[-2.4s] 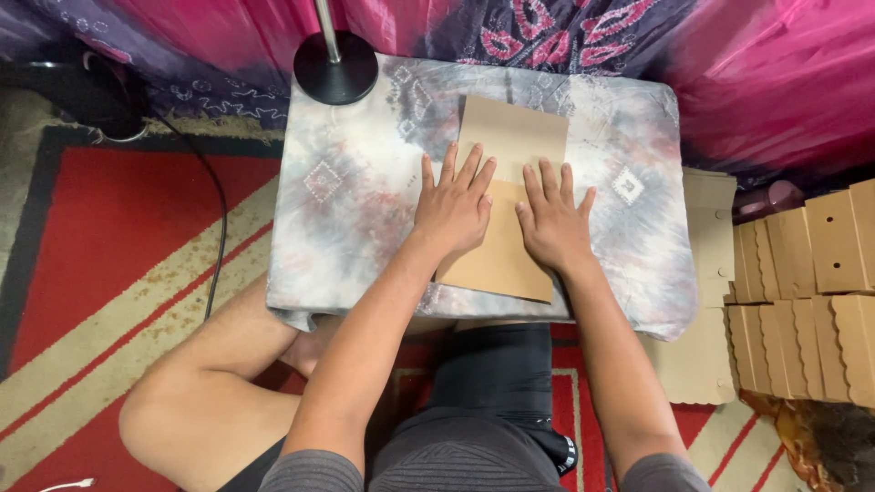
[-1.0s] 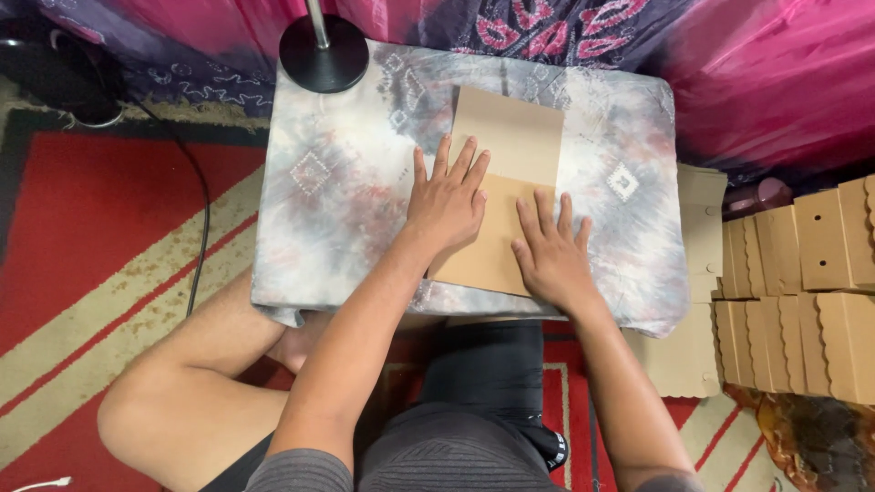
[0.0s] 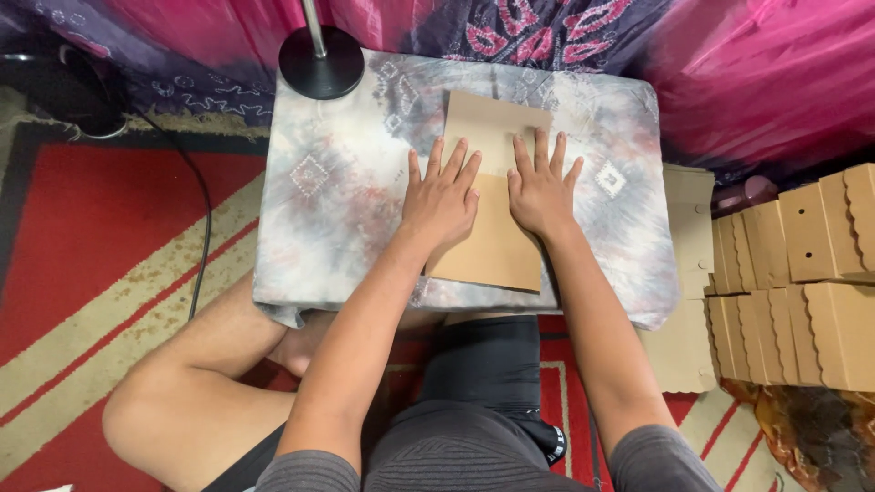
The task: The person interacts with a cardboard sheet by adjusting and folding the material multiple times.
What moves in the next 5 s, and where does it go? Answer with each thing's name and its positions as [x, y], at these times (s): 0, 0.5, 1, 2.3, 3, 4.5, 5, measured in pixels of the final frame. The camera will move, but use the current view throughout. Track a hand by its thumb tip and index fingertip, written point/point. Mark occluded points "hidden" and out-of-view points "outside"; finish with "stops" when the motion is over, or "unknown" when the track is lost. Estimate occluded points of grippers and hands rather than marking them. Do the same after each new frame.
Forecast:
brown folded cardboard sheet: [491, 190] [489, 191] [489, 189] [490, 194] [489, 214] [472, 207] [469, 209]
left hand: [473, 194]/[477, 156] [473, 195]/[478, 158] [475, 232]/[481, 191] [467, 248]/[473, 210] [453, 279]/[460, 244] [415, 216]/[410, 178] [413, 241]/[408, 195]
right hand: [512, 172]/[516, 139] [505, 256]/[507, 214] [500, 172]/[505, 136] [483, 279]/[481, 234] [512, 214]/[517, 201] [440, 175]/[454, 134] [436, 177]/[448, 137]

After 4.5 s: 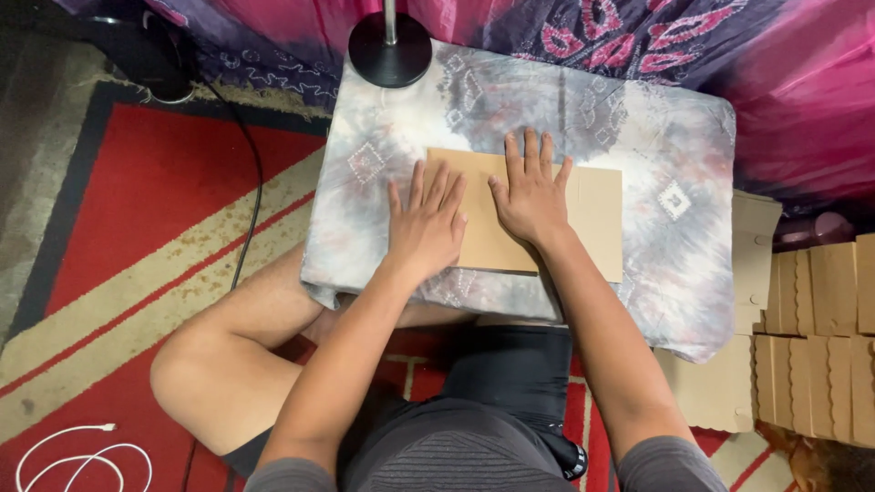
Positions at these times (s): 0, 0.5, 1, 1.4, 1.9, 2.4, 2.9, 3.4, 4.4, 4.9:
left hand: [462, 217]/[461, 177] [457, 242]/[458, 195] [463, 180]/[461, 140] [465, 182]/[462, 141] [465, 180]/[461, 139] [464, 180]/[459, 139] [465, 182]/[460, 140] [463, 179]/[458, 139] [473, 187]/[457, 143] [473, 189]/[457, 144]
right hand: [492, 178]/[511, 137] [488, 180]/[504, 139] [487, 196]/[508, 153] [493, 221]/[494, 182] [498, 239]/[512, 198] [500, 176]/[515, 136] [500, 198]/[510, 158] [500, 242]/[509, 202] [510, 195]/[516, 157] [511, 233]/[514, 192]

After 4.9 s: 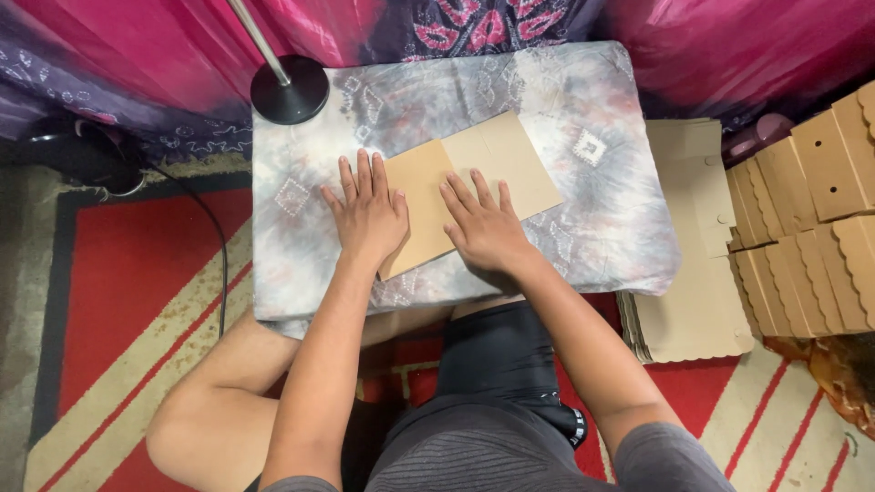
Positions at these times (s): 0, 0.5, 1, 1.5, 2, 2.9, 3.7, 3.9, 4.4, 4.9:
brown folded cardboard sheet: [458, 195] [455, 198] [450, 200] [451, 200] [447, 195] [446, 199] stops
left hand: [401, 196]/[376, 159] [400, 198]/[377, 160] [399, 200]/[376, 163] [400, 201]/[378, 163] [395, 223]/[382, 183] [387, 202]/[374, 161] [412, 250]/[407, 209] [398, 223]/[390, 182] [408, 251]/[402, 212] [397, 224]/[384, 185]
right hand: [447, 227]/[442, 188] [448, 241]/[444, 198] [425, 190]/[426, 152] [432, 204]/[428, 165] [417, 180]/[412, 143] [414, 184]/[409, 147] stops

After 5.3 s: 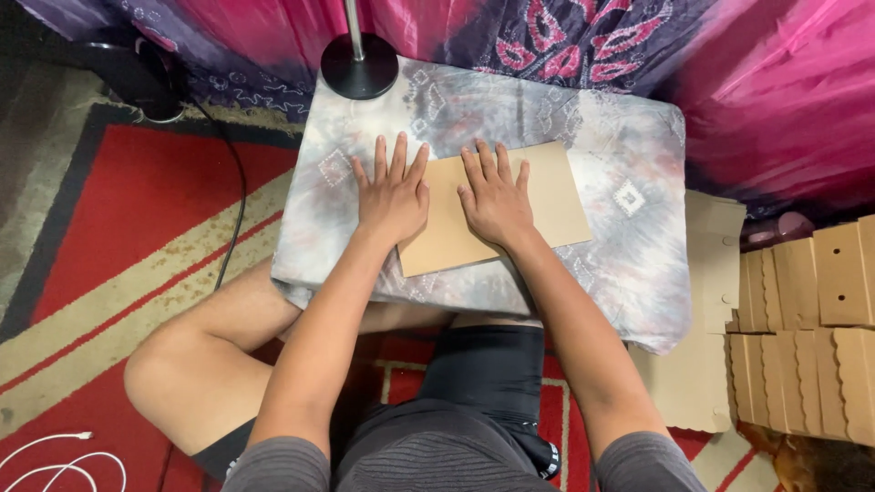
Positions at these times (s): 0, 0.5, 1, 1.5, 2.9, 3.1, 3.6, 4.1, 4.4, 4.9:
brown folded cardboard sheet: [485, 206] [471, 207] [452, 170] [440, 162] [476, 165] [484, 162] [492, 163] [507, 158] [514, 152] [507, 158]
left hand: [423, 185]/[423, 149] [409, 196]/[395, 183] [373, 168]/[370, 168] [372, 176]/[371, 175] [412, 189]/[402, 172] [418, 205]/[404, 163] [417, 239]/[393, 178] [392, 212]/[394, 185] [412, 197]/[415, 179] [427, 221]/[430, 221]
right hand: [462, 187]/[465, 152] [559, 196]/[559, 163] [484, 273]/[481, 243] [483, 251]/[517, 226] [514, 250]/[509, 227] [516, 252]/[515, 229] [514, 253]/[518, 233] [520, 257]/[535, 233] stops

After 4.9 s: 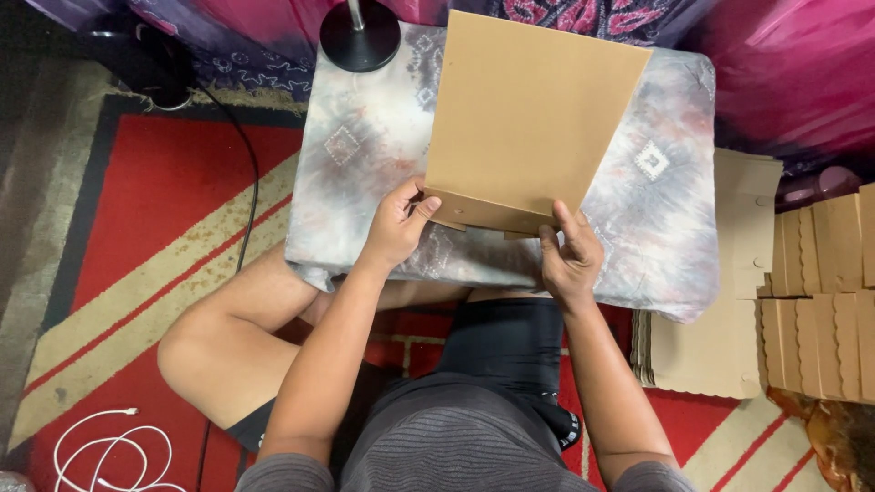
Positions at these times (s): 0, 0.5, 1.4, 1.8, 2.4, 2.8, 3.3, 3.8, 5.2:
brown folded cardboard sheet: [525, 124] [514, 136] [509, 147] [506, 157] stops
left hand: [442, 196]/[445, 197] [442, 197]/[429, 174] [451, 180]/[455, 167] [447, 186]/[444, 150] [447, 187]/[450, 141] [452, 189]/[463, 141] [449, 190]/[459, 154] [456, 192]/[457, 156] [464, 197]/[459, 137]
right hand: [543, 230]/[561, 206] [543, 225]/[554, 197] [548, 209]/[546, 184] [547, 211]/[545, 186] [546, 214]/[549, 181] [544, 221]/[544, 186] [545, 220]/[544, 188] [535, 225]/[539, 190] [540, 96]/[545, 74]

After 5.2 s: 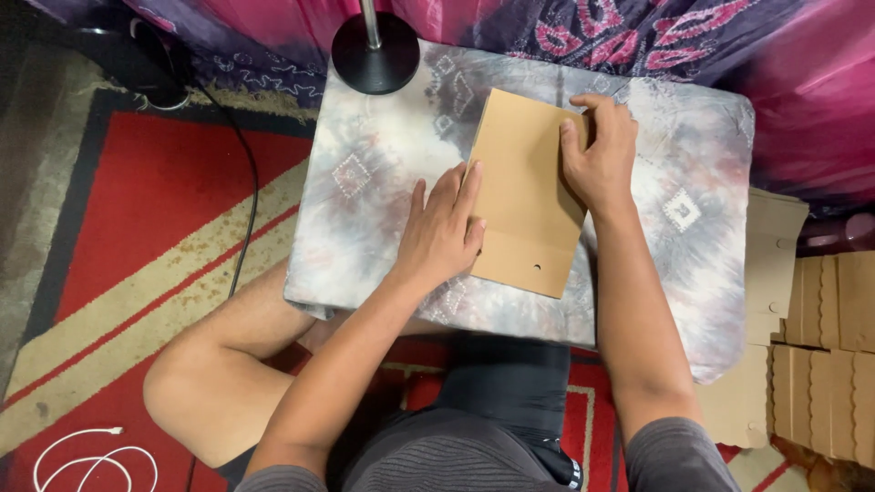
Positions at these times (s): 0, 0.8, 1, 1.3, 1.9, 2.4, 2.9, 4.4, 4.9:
brown folded cardboard sheet: [526, 191] [504, 180] [478, 195] [478, 197] [489, 194] [479, 209] [478, 209] [472, 203] [493, 201]
left hand: [478, 226]/[478, 165] [435, 190]/[477, 185] [442, 197]/[461, 205] [426, 193]/[454, 208] [461, 166]/[480, 159] [453, 170]/[460, 147] [459, 175]/[457, 134] [430, 191]/[411, 163] [456, 226]/[449, 186]
right hand: [566, 124]/[573, 102] [568, 195]/[577, 187] [543, 218]/[553, 201] [541, 224]/[540, 210] [570, 199]/[564, 193] [545, 179]/[554, 147] [472, 193]/[482, 148] [501, 244]/[513, 200] [535, 179]/[545, 142]

